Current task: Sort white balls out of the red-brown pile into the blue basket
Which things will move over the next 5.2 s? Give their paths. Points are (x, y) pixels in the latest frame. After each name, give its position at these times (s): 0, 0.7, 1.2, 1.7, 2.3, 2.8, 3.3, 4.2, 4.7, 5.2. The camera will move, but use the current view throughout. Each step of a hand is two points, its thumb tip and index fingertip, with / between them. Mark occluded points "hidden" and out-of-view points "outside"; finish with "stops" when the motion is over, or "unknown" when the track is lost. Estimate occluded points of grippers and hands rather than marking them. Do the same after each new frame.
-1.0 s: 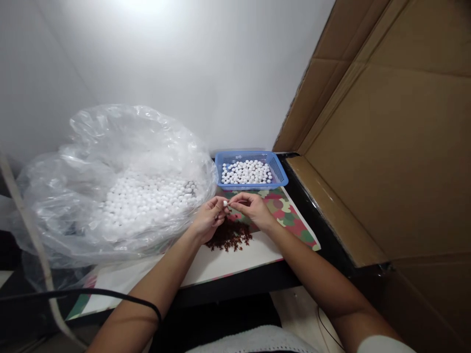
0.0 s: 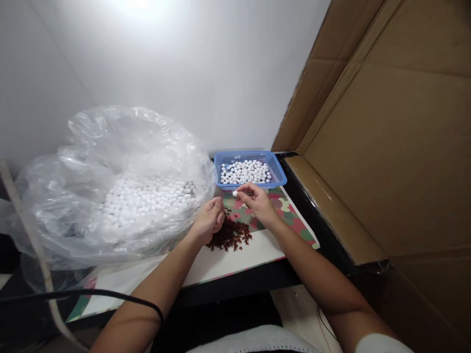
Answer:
left hand: (222, 195)/(223, 209) (228, 202)/(227, 206) (229, 204)/(228, 203) (227, 202)/(227, 204) (229, 203)/(227, 204) (230, 203)/(228, 203) (232, 207)/(227, 208) stops
right hand: (237, 195)/(237, 195) (242, 196)/(241, 190) (236, 200)/(236, 198) (236, 201)/(235, 196) (239, 195)/(239, 202) (235, 199)/(238, 200) (233, 201)/(237, 200) (234, 206)/(240, 202) (235, 210)/(238, 207) (232, 211)/(236, 209)

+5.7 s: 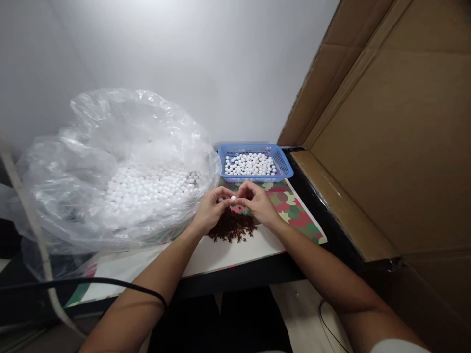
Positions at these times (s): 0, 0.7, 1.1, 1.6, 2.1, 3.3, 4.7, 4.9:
left hand: (236, 198)/(235, 198) (234, 197)/(234, 198) (231, 194)/(231, 195) (239, 176)/(243, 175) (230, 202)/(228, 202) (230, 199)/(230, 197) (231, 201)/(229, 202) (231, 201)/(228, 203)
right hand: (233, 200)/(241, 197) (235, 196)/(238, 199) (247, 182)/(245, 183) (256, 191)/(254, 187) (240, 199)/(243, 194) (234, 199)/(238, 197) (232, 200)/(233, 200) (232, 201)/(233, 202)

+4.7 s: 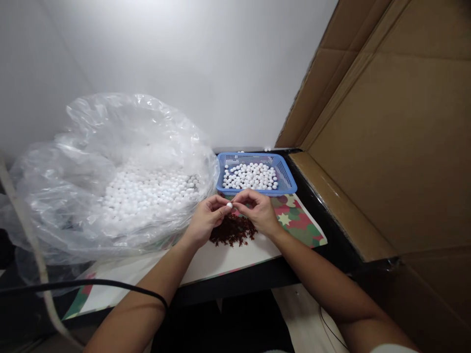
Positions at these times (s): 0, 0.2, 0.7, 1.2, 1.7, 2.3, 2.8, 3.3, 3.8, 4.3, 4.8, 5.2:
left hand: (233, 205)/(231, 206) (233, 206)/(230, 207) (231, 205)/(227, 207) (230, 205)/(226, 209) (230, 204)/(226, 207) (227, 202)/(223, 200) (229, 204)/(229, 198) (230, 205)/(230, 204) (232, 206)/(229, 206) (225, 214)/(221, 197) (235, 208)/(235, 204) (232, 207)/(232, 202)
right hand: (233, 204)/(235, 204) (233, 205)/(234, 206) (234, 206)/(232, 205) (233, 207)/(229, 208) (229, 210)/(229, 207) (248, 198)/(242, 197) (234, 206)/(234, 207) (231, 207)/(234, 207) (230, 207)/(228, 202) (254, 189)/(249, 186) (243, 211)/(240, 213) (236, 206)/(236, 205)

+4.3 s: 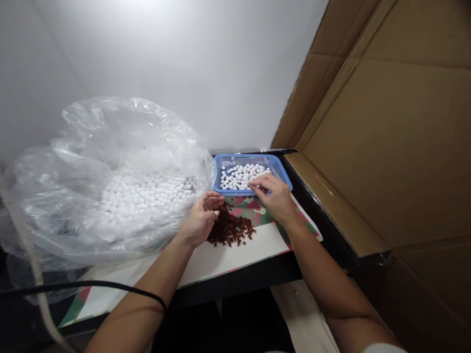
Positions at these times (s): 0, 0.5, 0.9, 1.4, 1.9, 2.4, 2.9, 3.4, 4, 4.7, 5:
small white ball: hidden (230, 208) (228, 205) (229, 203) (237, 142) hidden hidden hidden hidden hidden hidden
left hand: (223, 214)/(219, 197) (233, 208)/(233, 205) (230, 207)/(230, 203) (231, 208)/(228, 202) (236, 149)/(242, 144) (177, 170)/(172, 173) (161, 185)/(160, 185) (222, 196)/(221, 193) (230, 201)/(228, 200) stops
right hand: (252, 189)/(247, 186) (241, 211)/(239, 214) (234, 206)/(234, 206) (239, 210)/(240, 210) (235, 209)/(232, 210) (236, 205)/(235, 210) (235, 206)/(234, 210) (239, 199)/(240, 201) (232, 208)/(233, 207) (228, 207)/(231, 208) (228, 205)/(231, 203)

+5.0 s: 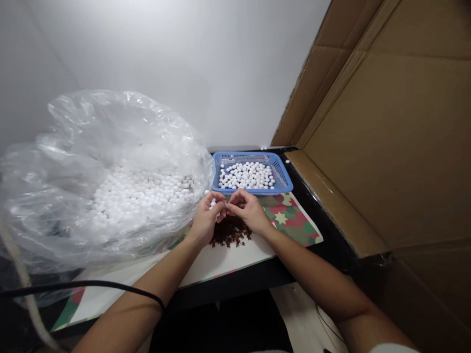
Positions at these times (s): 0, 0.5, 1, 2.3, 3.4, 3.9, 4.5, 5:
handful of white balls: (213, 205) (215, 207) (219, 213) (218, 213) (213, 210) (209, 204) (216, 207) (214, 207)
small white ball: (225, 206) (241, 199) hidden hidden hidden hidden hidden hidden
left hand: (227, 202)/(223, 200) (225, 200)/(226, 190) (230, 202)/(230, 203) (230, 204)/(228, 207) (223, 199)/(221, 204) (221, 199)/(221, 197) (231, 207)/(229, 207) (231, 206)/(228, 206)
right hand: (225, 205)/(229, 203) (239, 198)/(239, 199) (241, 210)/(233, 214) (233, 200)/(230, 203) (226, 198)/(226, 197) (241, 195)/(236, 197) (236, 203)/(233, 202) (233, 207)/(228, 207)

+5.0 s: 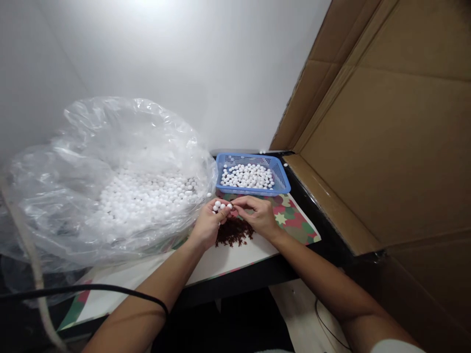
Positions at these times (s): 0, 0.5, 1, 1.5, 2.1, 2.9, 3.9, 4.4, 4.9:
left hand: (234, 206)/(231, 206) (232, 204)/(227, 205) (232, 203)/(233, 202) (226, 200)/(231, 200) (230, 201)/(231, 196) (234, 205)/(233, 207) (230, 203)/(229, 202) (230, 201)/(229, 202) (231, 203)/(230, 207)
right hand: (236, 207)/(232, 206) (231, 211)/(227, 207) (235, 203)/(234, 201) (246, 204)/(243, 205) (237, 202)/(238, 202) (236, 206)/(236, 206) (246, 187)/(240, 185) (236, 199)/(235, 201) (233, 202)/(231, 203)

